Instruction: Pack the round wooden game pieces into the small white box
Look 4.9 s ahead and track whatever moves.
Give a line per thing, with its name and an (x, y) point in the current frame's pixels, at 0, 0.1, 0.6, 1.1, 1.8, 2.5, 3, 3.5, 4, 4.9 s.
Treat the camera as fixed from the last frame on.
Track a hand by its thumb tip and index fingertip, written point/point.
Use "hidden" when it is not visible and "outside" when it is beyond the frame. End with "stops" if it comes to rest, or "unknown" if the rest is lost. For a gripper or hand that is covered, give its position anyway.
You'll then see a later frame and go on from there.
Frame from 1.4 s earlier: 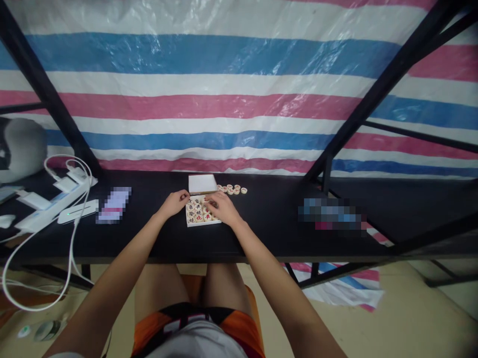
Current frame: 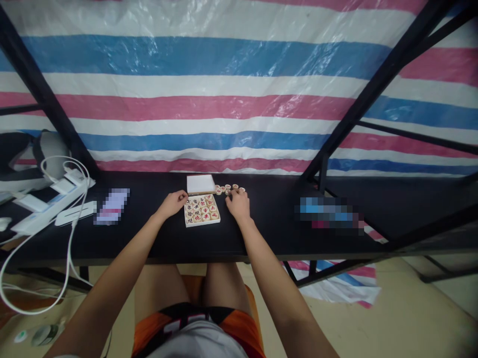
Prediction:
round wooden game piece: (229, 193) (228, 194) (226, 196) (207, 202) (205, 202) (208, 202) hidden hidden hidden hidden
round wooden game piece: (235, 192) (235, 192) (235, 192) (235, 192) (235, 192) (235, 192) (235, 192) (233, 193) (228, 195) (199, 208)
right hand: (228, 197)/(228, 194) (227, 196)/(227, 195) (226, 198)/(226, 196) (208, 200)/(207, 198) (204, 204)/(202, 200) (208, 206)/(207, 202) (228, 195)/(229, 188) (230, 196)/(230, 192) (226, 197)/(224, 192) (199, 211)/(196, 212)

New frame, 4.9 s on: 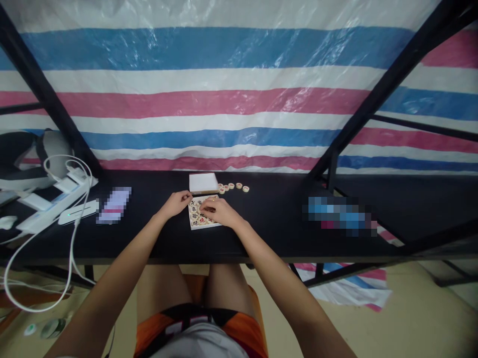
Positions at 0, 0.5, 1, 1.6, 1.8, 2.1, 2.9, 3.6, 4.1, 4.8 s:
round wooden game piece: (246, 188) (246, 188) (246, 188) (246, 188) (246, 188) (246, 189) (238, 193) (201, 205) hidden hidden
right hand: (201, 211)/(198, 212) (210, 210)/(201, 212) (212, 205)/(201, 203) (227, 197)/(228, 190) (229, 196)/(232, 187) (233, 195)/(237, 187) (236, 195)/(234, 193) (202, 208)/(200, 210) (228, 191)/(225, 186) (236, 193)/(236, 185)

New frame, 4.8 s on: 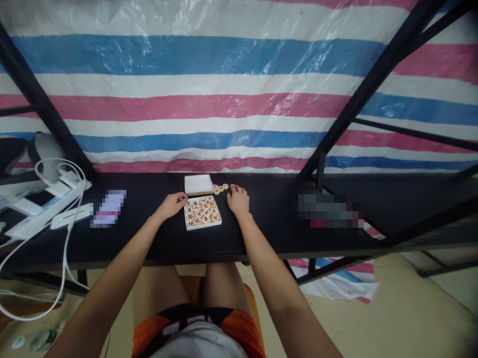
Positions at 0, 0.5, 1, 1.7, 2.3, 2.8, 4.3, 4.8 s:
round wooden game piece: (233, 187) (232, 190) (224, 190) (197, 201) hidden hidden hidden hidden
left hand: (187, 200)/(188, 202) (188, 199)/(188, 202) (188, 200)/(188, 202) (188, 200)/(189, 202) (189, 198)/(190, 198) (197, 213)/(195, 205) (201, 229)/(203, 209) (195, 224)/(198, 206)
right hand: (230, 194)/(231, 186) (233, 192)/(232, 193) (223, 191)/(223, 191) (197, 204)/(194, 201) (194, 209)/(190, 209) (209, 203)/(208, 197) (211, 197)/(211, 194) (211, 199)/(210, 199)

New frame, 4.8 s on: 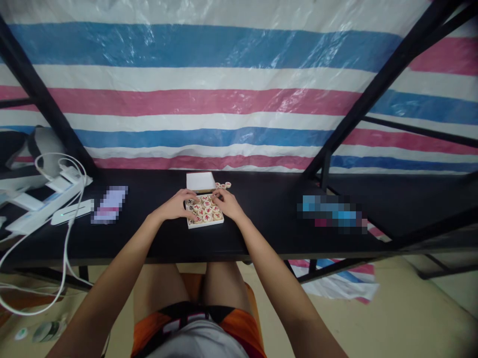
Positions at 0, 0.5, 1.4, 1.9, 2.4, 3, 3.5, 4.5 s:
round wooden game piece: hidden hidden hidden hidden hidden (220, 190) (221, 194) (206, 198)
left hand: (197, 222)/(200, 204) (200, 222)/(201, 206) (199, 208)/(197, 207) (201, 216)/(198, 208) (201, 223)/(200, 210) (199, 205)/(197, 204) (190, 199)/(190, 200) (196, 200)/(196, 199)
right hand: (213, 197)/(212, 197) (212, 197)/(211, 197) (214, 196)/(212, 194) (213, 197)/(212, 194) (213, 196)/(212, 194) (223, 194)/(216, 188) (221, 197)/(219, 193) (206, 198)/(205, 195)

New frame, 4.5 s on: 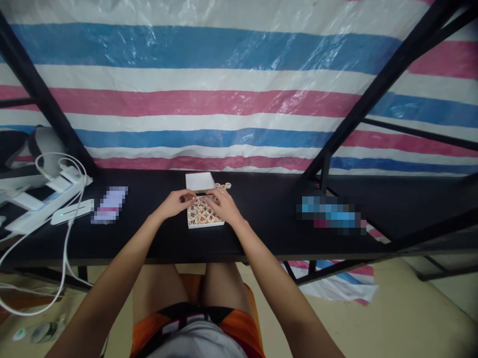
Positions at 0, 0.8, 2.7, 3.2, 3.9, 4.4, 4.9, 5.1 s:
small white box: (205, 212) (205, 211) (203, 201) stops
round wooden game piece: (223, 187) (223, 187) (225, 192) (226, 192) (218, 190) (204, 197) hidden hidden
left hand: (196, 201)/(196, 199) (187, 209)/(188, 200) unknown
right hand: (206, 198)/(205, 196) (224, 196)/(218, 198) (226, 197)/(224, 194) (226, 196)/(224, 193) (215, 193)/(215, 186) (204, 201)/(201, 193) (222, 192)/(222, 179) (228, 194)/(228, 183)

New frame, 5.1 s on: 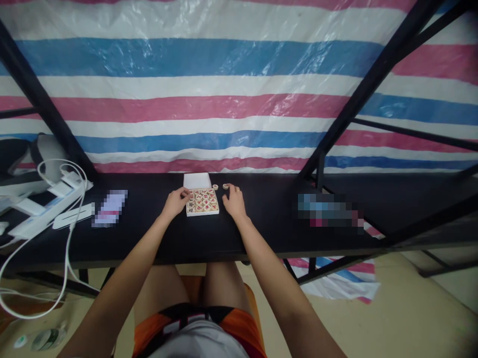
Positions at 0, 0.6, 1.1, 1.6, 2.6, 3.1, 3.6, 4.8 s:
round wooden game piece: (226, 186) (225, 187) (226, 192) (207, 198) hidden hidden hidden hidden
round wooden game piece: (215, 187) (215, 187) (215, 187) (215, 187) (215, 187) (215, 187) (215, 188) (201, 198)
left hand: (191, 195)/(190, 195) (191, 196)/(192, 196) (191, 197)/(189, 197) (199, 197)/(199, 197) (193, 198)/(192, 199) (193, 199)/(192, 202) (195, 205)/(191, 205) (201, 202)/(201, 202)
right hand: (226, 195)/(226, 184) (219, 195)/(221, 186) (226, 196)/(225, 193) (208, 198)/(207, 193) (221, 193)/(219, 187) unknown

